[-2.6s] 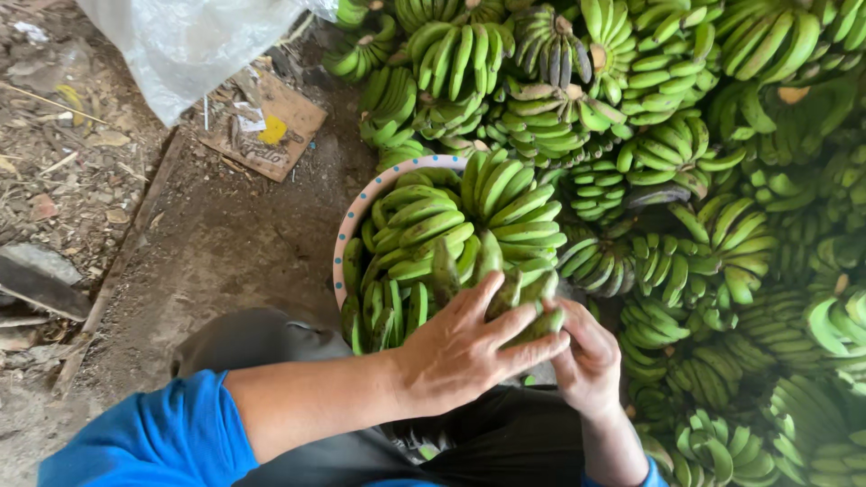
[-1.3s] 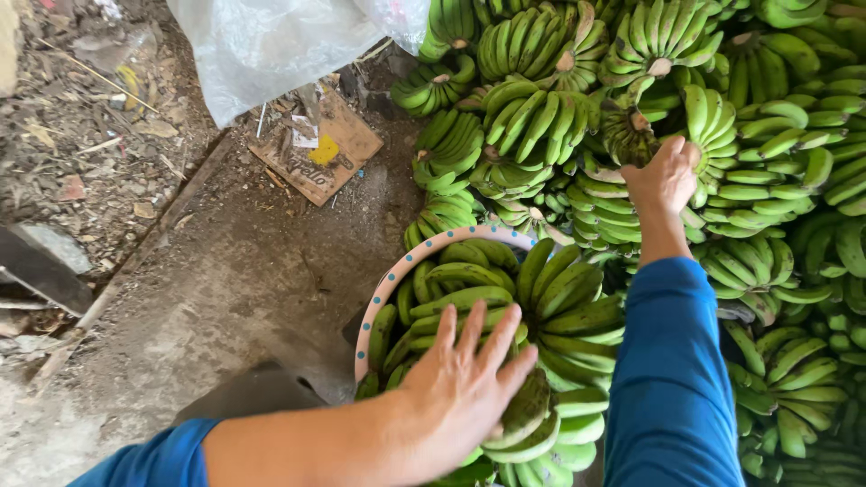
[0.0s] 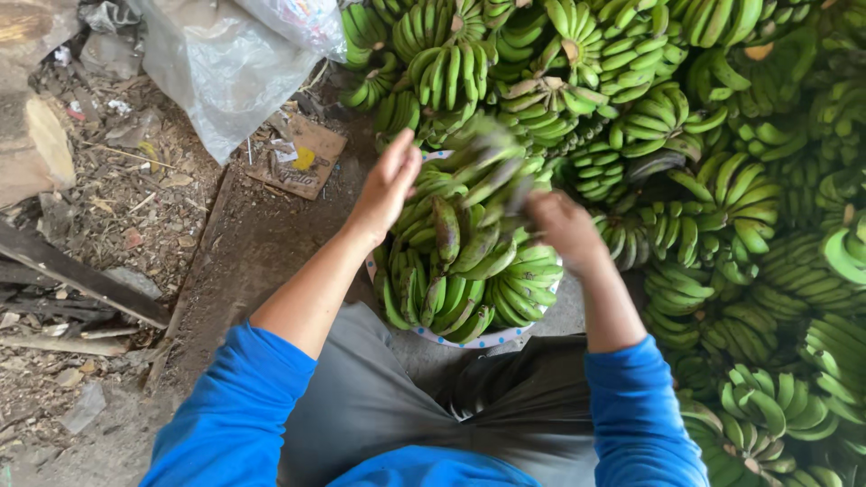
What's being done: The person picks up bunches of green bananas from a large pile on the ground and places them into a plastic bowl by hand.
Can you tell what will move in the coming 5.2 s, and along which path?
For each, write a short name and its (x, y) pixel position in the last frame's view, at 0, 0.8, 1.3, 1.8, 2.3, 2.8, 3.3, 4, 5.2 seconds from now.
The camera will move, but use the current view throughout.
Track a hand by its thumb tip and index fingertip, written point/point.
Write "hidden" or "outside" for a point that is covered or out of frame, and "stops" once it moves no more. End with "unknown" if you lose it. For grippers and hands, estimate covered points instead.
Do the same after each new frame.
small black-tipped banana bunch: (487, 162) (446, 161) stops
bright green banana bunch: hidden outside outside outside (670, 486) (601, 206) (484, 167) (518, 186) (530, 233)
left hand: (416, 152)/(409, 134) (365, 166)/(352, 144) unknown
right hand: (539, 194)/(527, 196) (644, 338)/(674, 326) outside outside (689, 482)/(699, 482) (601, 281)/(631, 230) (471, 249)/(484, 190) (480, 280)/(498, 232) (749, 463)/(837, 485)

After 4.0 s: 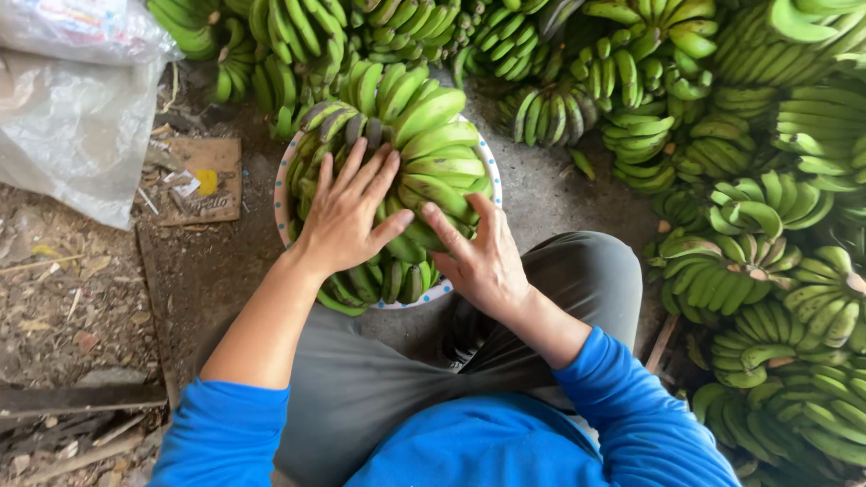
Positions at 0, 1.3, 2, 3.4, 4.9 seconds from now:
bright green banana bunch: (424, 160) (451, 217) stops
pale green banana bunch: (828, 298) (828, 298) (700, 315) (366, 191) hidden
right hand: (437, 263)/(428, 214) (796, 311)/outside (707, 325)/(709, 339) (389, 262)/(399, 237) (600, 222)/(643, 184)

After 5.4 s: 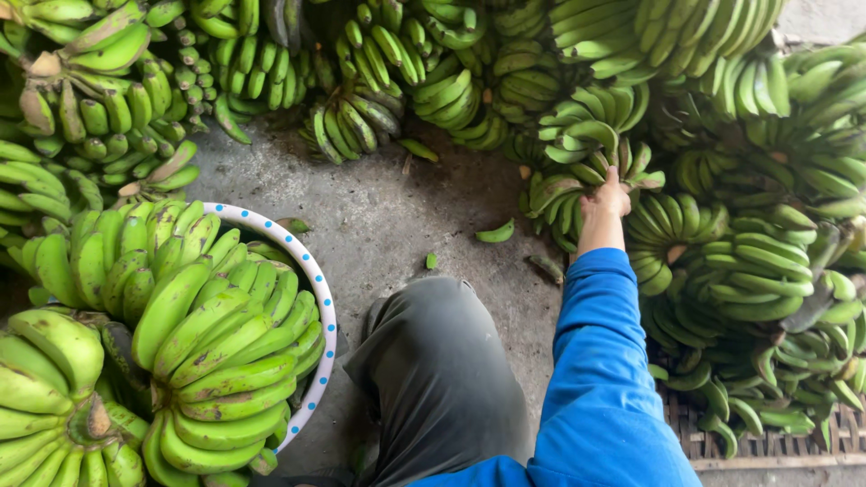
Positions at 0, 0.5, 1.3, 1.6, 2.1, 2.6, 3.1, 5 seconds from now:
pale green banana bunch: hidden (39, 421) (81, 405) (90, 479) (58, 415) (71, 410) (69, 421) (51, 440)
brown-streaked green banana bunch: (589, 187) (600, 177) (184, 309) (11, 452) (19, 293) (119, 220) (85, 261) (85, 261)
curved green banana bunch: (593, 119) (593, 119) (593, 119) (593, 119) (593, 119) (593, 119) (593, 119) (593, 193)
right hand: (616, 164)/(612, 185) (623, 179)/(616, 194) (293, 275)/(279, 238) (171, 430)/(170, 339) (98, 197)/(123, 136) (151, 214)/(178, 173) (204, 259)/(113, 198) (516, 212)/(550, 188)

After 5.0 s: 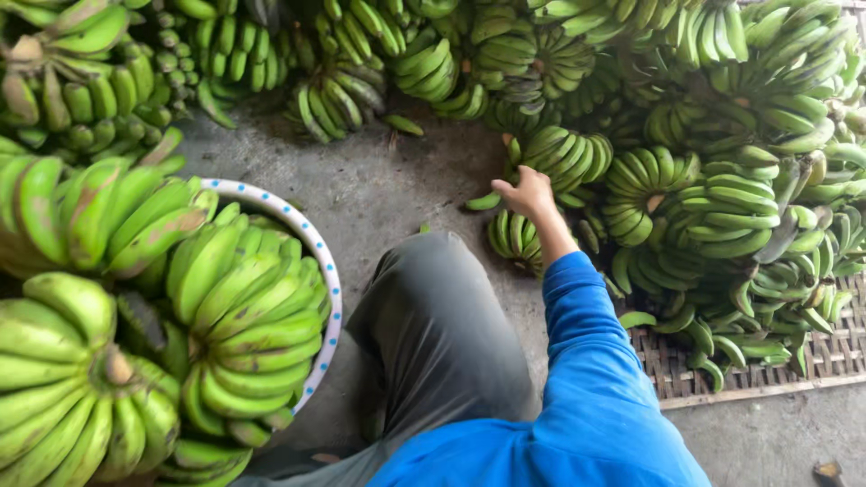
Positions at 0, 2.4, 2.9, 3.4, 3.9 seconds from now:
curved green banana bunch: (562, 157) (141, 417) stops
scuffed green banana bunch: (517, 237) (516, 237) (538, 244) (433, 164) outside
right hand: (492, 179)/(522, 156) (509, 250)/(553, 231) (537, 251)/(577, 254) (473, 201)/(485, 153) outside

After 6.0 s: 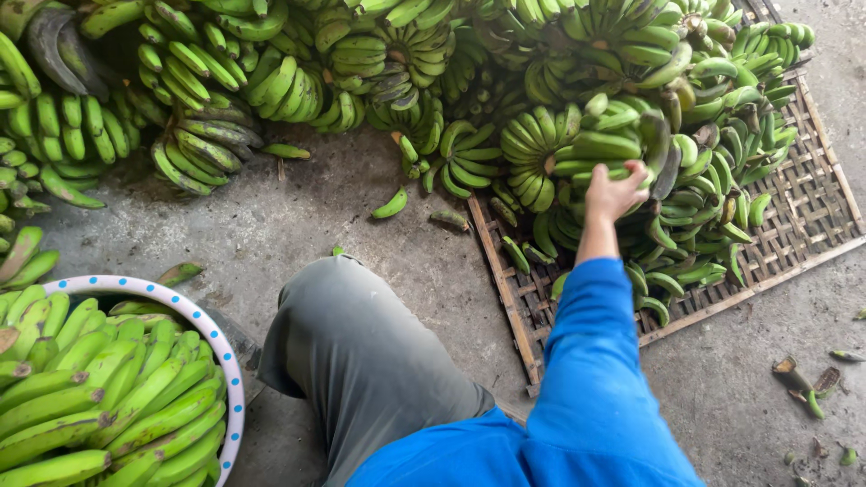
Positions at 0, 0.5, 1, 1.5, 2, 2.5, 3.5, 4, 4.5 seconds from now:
large fan-shaped green banana bunch: (605, 145) (609, 179) (557, 138) (47, 204) outside outside outside outside (46, 475)
right hand: (602, 171)/(633, 164) (622, 223)/(607, 206) (574, 211)/(547, 181) (226, 279)/(139, 241) (19, 366)/outside outside outside outside (59, 429)/outside

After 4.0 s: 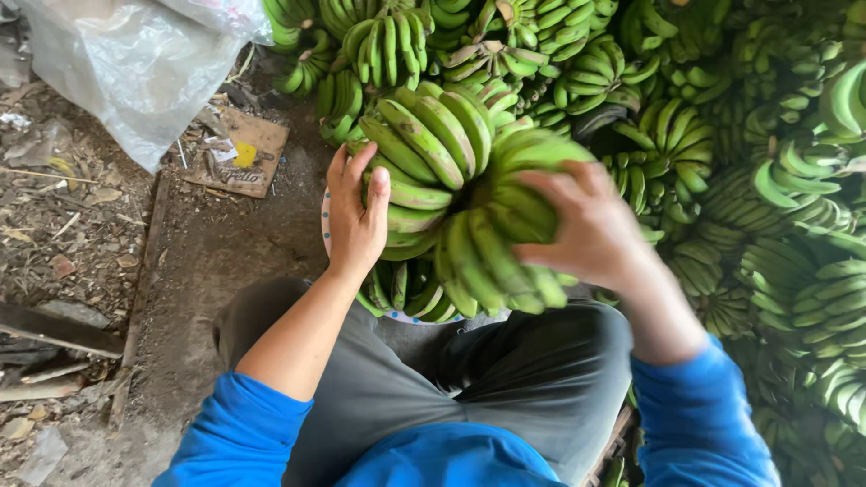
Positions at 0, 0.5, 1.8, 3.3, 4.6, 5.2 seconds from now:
scuffed green banana bunch: (419, 156) (404, 157) (417, 173) (411, 188) stops
large fan-shaped green banana bunch: (514, 223) (509, 225) (524, 166) (542, 169) stops
left hand: (378, 175)/(366, 145) (362, 180)/(336, 142) (410, 221)/(377, 144) (302, 196)/(290, 173) (301, 206)/(302, 184) (299, 210)/(308, 189)
right hand: (527, 249)/(535, 162) (581, 231)/(594, 178) (545, 180)/(568, 122) (593, 221)/(594, 219) (572, 205)/(579, 206) (561, 207)/(572, 223)

